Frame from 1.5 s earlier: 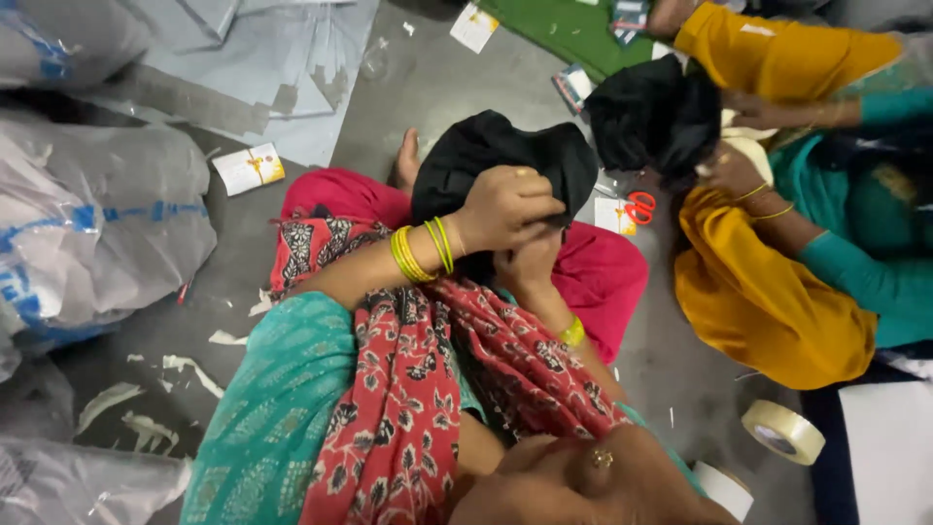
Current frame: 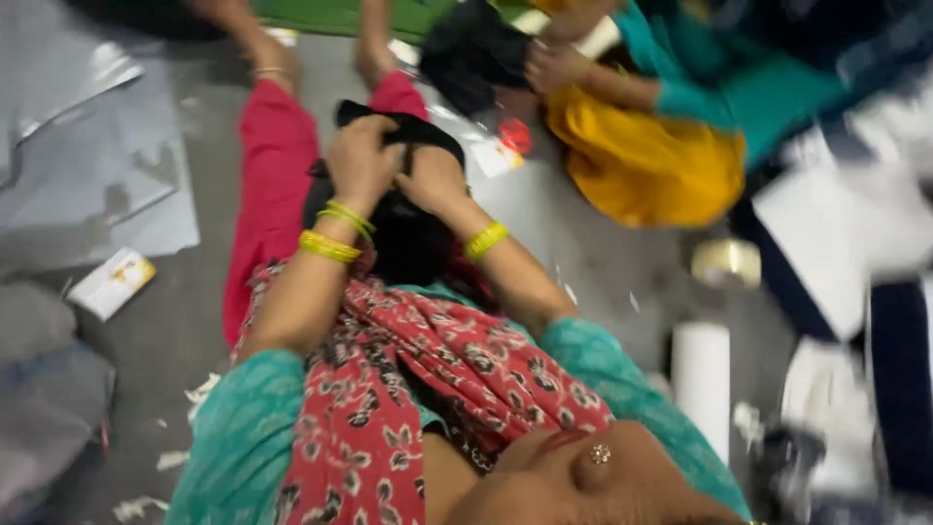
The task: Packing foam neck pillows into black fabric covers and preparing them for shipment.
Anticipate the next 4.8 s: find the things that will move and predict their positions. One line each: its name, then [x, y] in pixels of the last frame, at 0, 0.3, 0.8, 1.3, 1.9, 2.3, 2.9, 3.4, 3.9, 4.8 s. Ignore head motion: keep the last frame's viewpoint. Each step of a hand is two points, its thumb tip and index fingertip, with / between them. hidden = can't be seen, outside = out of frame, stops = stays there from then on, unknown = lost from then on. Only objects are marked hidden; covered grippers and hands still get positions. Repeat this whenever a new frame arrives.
black fabric pillow cover: [397, 197] [378, 185] [333, 183] [293, 180] [321, 188] [298, 193] [331, 199] [322, 199] [391, 187] [389, 181]
cream foam neck pillow: hidden [383, 160] hidden hidden [364, 131] [310, 158] [338, 162] [324, 134] [342, 187] [357, 162]
left hand: [396, 141]/[390, 124] [359, 140]/[361, 121] [364, 162]/[351, 156] [355, 168]/[344, 164] [253, 157]/[268, 141] [245, 133]/[235, 126] [328, 225]/[299, 190] [341, 206]/[325, 168] [371, 192]/[378, 172] [395, 198]/[400, 169]
right hand: [395, 173]/[415, 161] [376, 180]/[403, 157] [373, 193]/[363, 178] [342, 151]/[342, 137] [303, 171]/[324, 168] [303, 195]/[314, 161] [382, 188]/[384, 175] [334, 150]/[366, 148] [343, 192]/[363, 172] [371, 132]/[367, 96]

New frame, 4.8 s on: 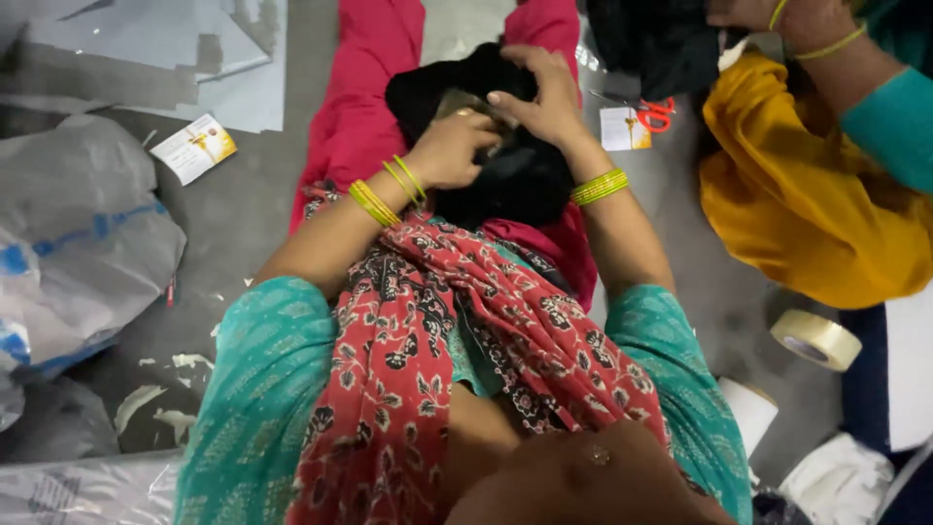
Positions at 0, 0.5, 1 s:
black fabric pillow cover: [493, 146] [495, 128] [553, 119]
cream foam neck pillow: [469, 114] [498, 78] [471, 49]
left hand: [491, 165]/[507, 137] [491, 123]/[505, 106] [489, 86]/[510, 80]
right hand: [496, 88]/[509, 48] [516, 45]/[538, 12] [644, 89]/[639, 35]

